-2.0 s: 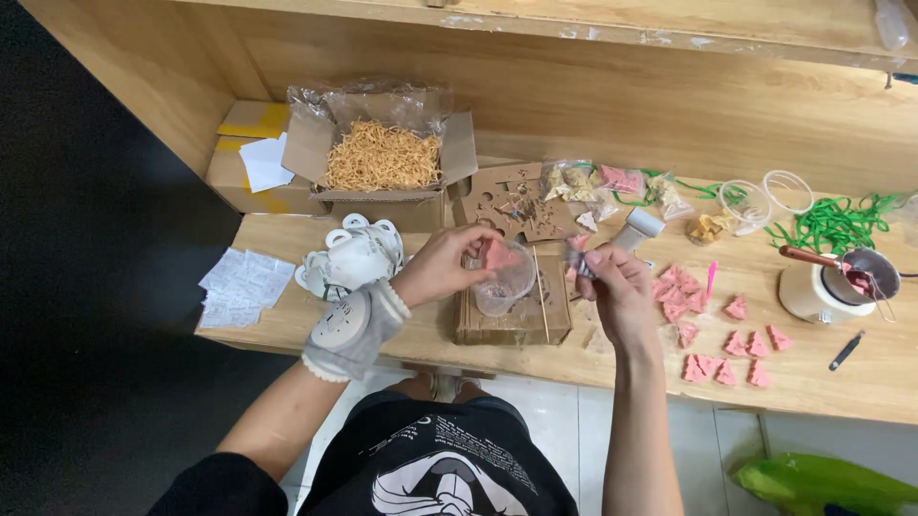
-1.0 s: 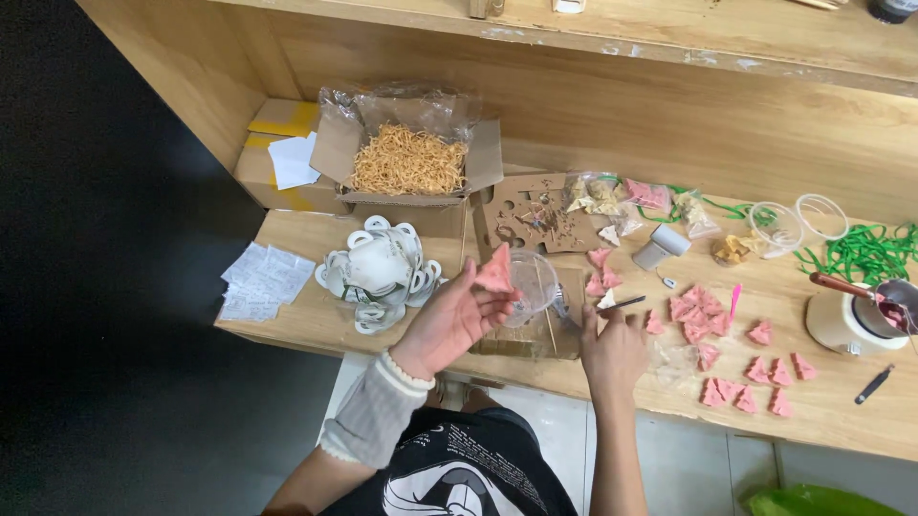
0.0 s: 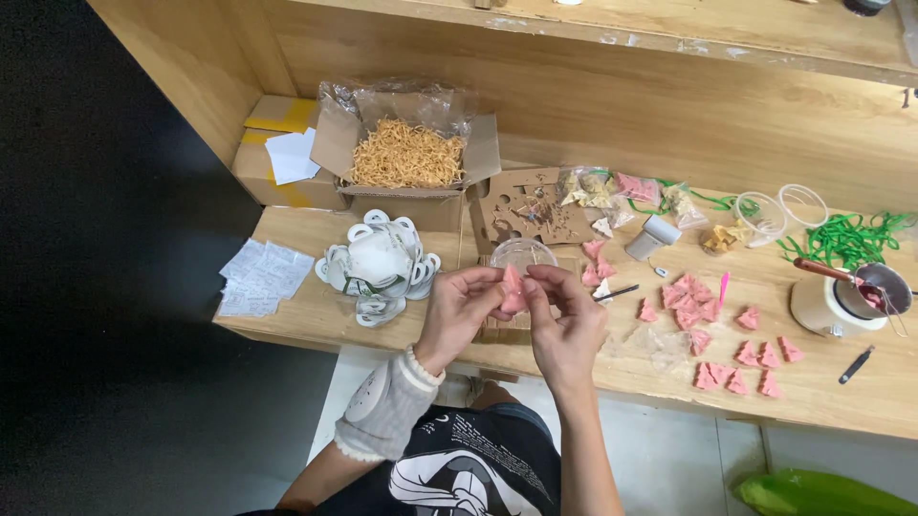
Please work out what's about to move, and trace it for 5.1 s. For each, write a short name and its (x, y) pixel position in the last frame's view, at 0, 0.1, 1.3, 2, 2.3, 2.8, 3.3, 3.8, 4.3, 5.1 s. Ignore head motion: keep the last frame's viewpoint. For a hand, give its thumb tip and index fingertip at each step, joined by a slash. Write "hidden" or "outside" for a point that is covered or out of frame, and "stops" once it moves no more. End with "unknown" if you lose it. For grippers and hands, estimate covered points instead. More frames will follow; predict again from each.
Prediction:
pink tree-shaped wax piece: (511, 291) (508, 290) (507, 276) (494, 262) (504, 268) (601, 269) (714, 337) (680, 328) (556, 283) (502, 241)
small clear plastic wrapper: (511, 291) (508, 290) (506, 275) (491, 262) (482, 263) (446, 303) (629, 362) hidden hidden hidden
left hand: (504, 288)/(514, 279) (502, 288)/(512, 276) (494, 265)/(496, 269) (491, 272)/(496, 258) (488, 272)/(491, 258) (438, 295)/(439, 292) (631, 357)/(631, 359) (655, 306)/(666, 329) (536, 278)/(559, 273) (483, 222)/(511, 231)
right hand: (530, 282)/(533, 272) (524, 285)/(526, 268) (521, 287)/(518, 265) (505, 272)/(509, 266) (520, 267)/(521, 265) (610, 275)/(609, 274) (734, 344)/(729, 347) (697, 335)/(695, 336) (608, 283)/(604, 273) (586, 300)/(591, 303)

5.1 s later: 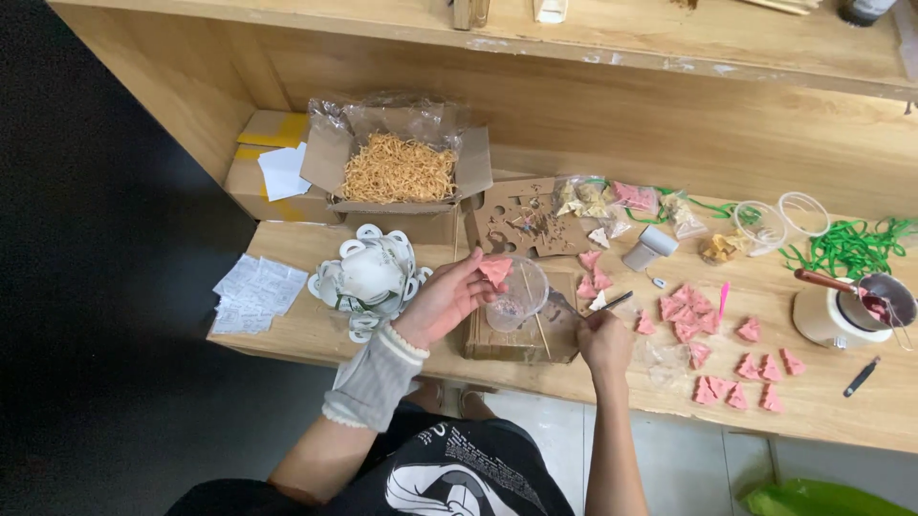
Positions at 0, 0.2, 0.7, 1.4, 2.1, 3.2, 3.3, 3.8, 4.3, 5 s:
pink tree-shaped wax piece: (495, 271) (506, 264) (519, 266) (521, 271) (524, 274) (522, 275) (522, 274) (524, 272) stops
metal fork: (567, 311) (606, 287) (556, 283) (565, 275) (556, 281) (560, 278) (565, 274) (567, 275) (566, 273) (553, 280)
left hand: (474, 253)/(504, 259) (493, 254)/(514, 252) (514, 289)/(530, 254) (510, 279)/(533, 253) (514, 287)/(535, 257) stops
right hand: (584, 323)/(590, 325) (615, 300)/(617, 296) (566, 282)/(574, 274) (581, 275)/(586, 276) (571, 281)/(577, 281) (572, 277)/(578, 281) (578, 276)/(583, 281) (580, 276)/(584, 281) (579, 274)/(585, 280) (564, 281)/(572, 284)

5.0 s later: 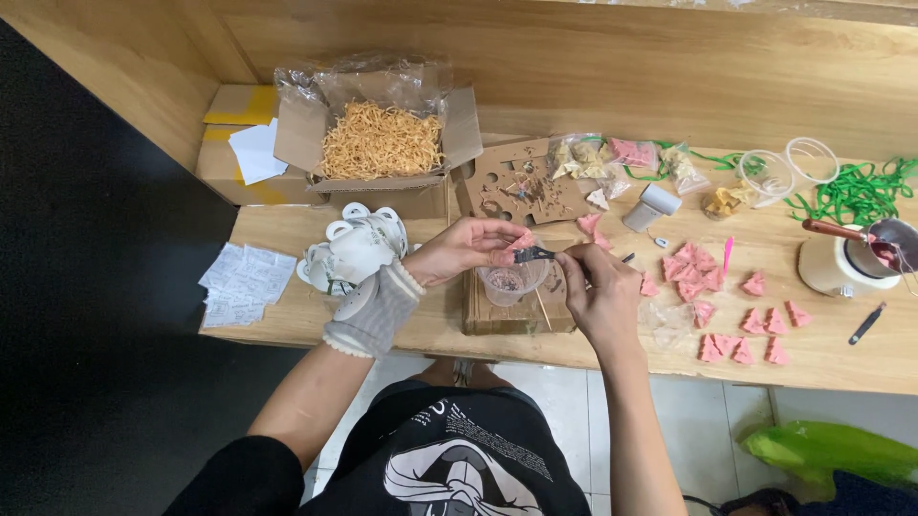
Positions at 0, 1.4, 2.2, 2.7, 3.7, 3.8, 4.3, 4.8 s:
left hand: (510, 261)/(528, 235) (509, 262)/(526, 226) (514, 268)/(527, 209) (512, 264)/(527, 209) (515, 274)/(530, 214) (516, 271)/(530, 213) (509, 259)/(521, 204) (513, 232)/(534, 231)

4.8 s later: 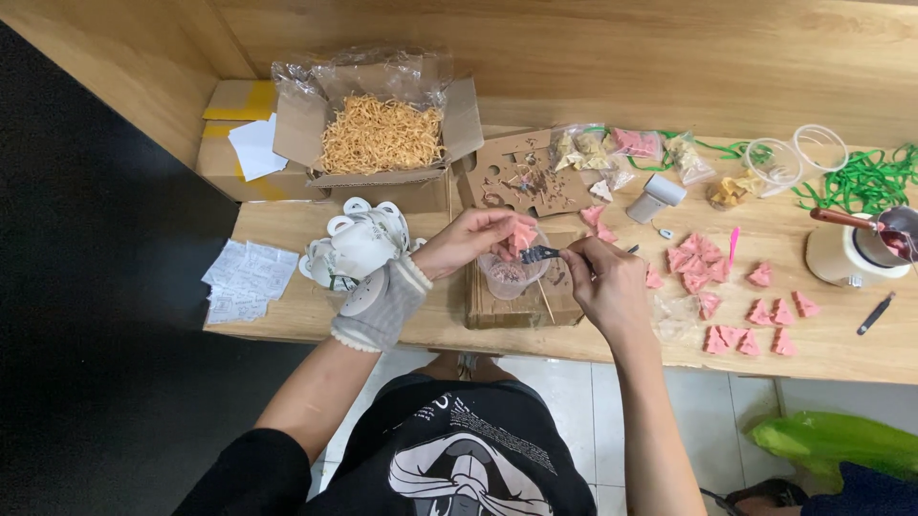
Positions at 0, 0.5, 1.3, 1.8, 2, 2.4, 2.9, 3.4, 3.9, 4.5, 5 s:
metal fork: (555, 254) (551, 250) (550, 254) (557, 249) (554, 253) (543, 257) (552, 250) (573, 241) (573, 233) (574, 273) (578, 270)
left hand: (512, 225)/(534, 224) (522, 227)/(536, 226) (519, 229)/(530, 229) (519, 227)/(524, 238) (519, 227)/(524, 238) (519, 225)/(528, 225) (518, 226)/(527, 225) (513, 240)/(530, 223) stops
right hand: (566, 252)/(573, 253) (559, 248)/(566, 253) (560, 252)/(565, 254) (566, 248)/(576, 252) (565, 251)/(571, 254) (552, 255)/(558, 259) (561, 246)/(569, 252) (587, 239)/(593, 248) (585, 230)/(586, 238) (586, 271)/(586, 273) (586, 271)/(586, 271)

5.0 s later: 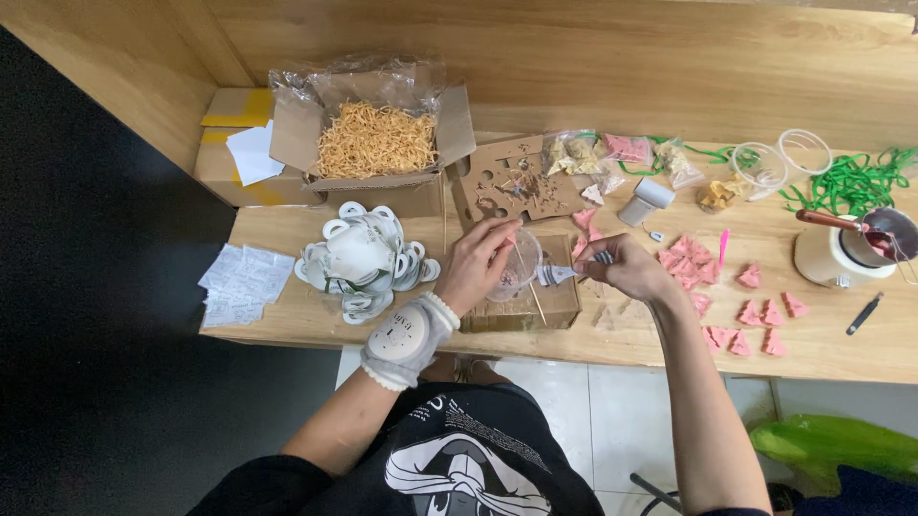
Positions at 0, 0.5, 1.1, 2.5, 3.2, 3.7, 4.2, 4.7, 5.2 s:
pink tree-shaped wax piece: (508, 238) (501, 232) (508, 241) (498, 240) (501, 243) (503, 247) (498, 234) stops
metal fork: (571, 271) (561, 276) (549, 281) stops
thin black brush: (614, 249) (614, 249) (614, 252) (581, 249) (590, 251) (587, 250) (598, 258) (611, 244) (601, 242)
left hand: (509, 245)/(518, 221) (508, 245)/(512, 219) (478, 221)/(509, 226) (509, 264)/(517, 212) (507, 268)/(515, 214) (505, 270)/(523, 213) (509, 262)/(514, 199) (475, 201)/(511, 200) (482, 206)/(517, 213)
right hand: (579, 272)/(579, 272) (557, 271)/(559, 278) (585, 289)/(579, 279) (602, 266)/(594, 259) (605, 260)/(600, 255) (593, 261)/(587, 255) (610, 272)/(600, 263) (619, 255)/(613, 247) (591, 254)/(585, 247)

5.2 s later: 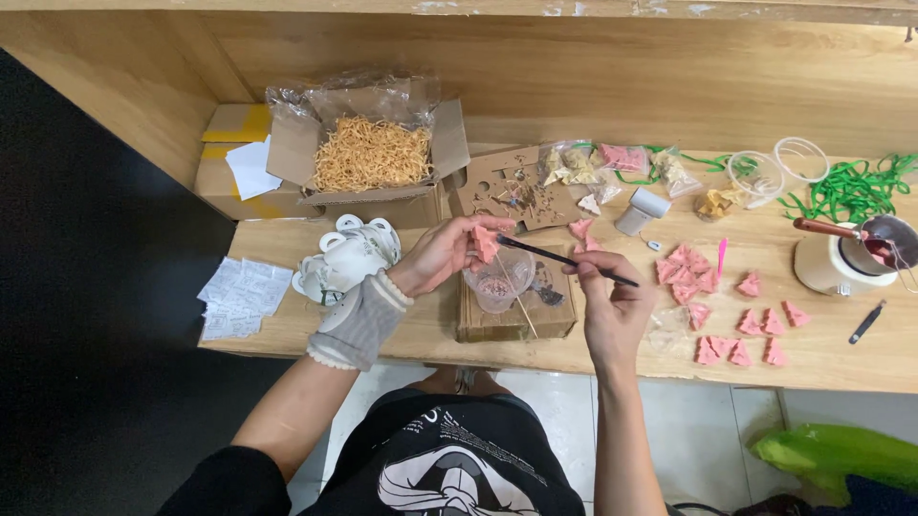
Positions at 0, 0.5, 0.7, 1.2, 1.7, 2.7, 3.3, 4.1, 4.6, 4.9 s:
pink tree-shaped wax piece: (485, 244) (490, 237) (490, 232) (484, 231) (484, 234) (477, 250) (483, 255) stops
thin black brush: (567, 261) (557, 275) (553, 268) (554, 283) (557, 270) (561, 273) (559, 272) (561, 267) (570, 258) (572, 261)
left hand: (475, 219)/(511, 225) (478, 214)/(514, 223) (476, 214)/(511, 221) (471, 204)/(506, 227) (474, 209)/(503, 227) (477, 220)/(507, 246) (479, 227)/(512, 234) (485, 238)/(516, 222) (490, 246)/(520, 224) (488, 237)/(516, 224)
right hand: (583, 265)/(578, 258) (576, 278)/(568, 277) (567, 275)/(563, 268) (570, 285)/(560, 278) (574, 267)/(564, 265) (574, 273)/(565, 269) (575, 273)/(566, 270) (586, 267)/(575, 264) (594, 256)/(583, 254) (593, 261)/(582, 258)

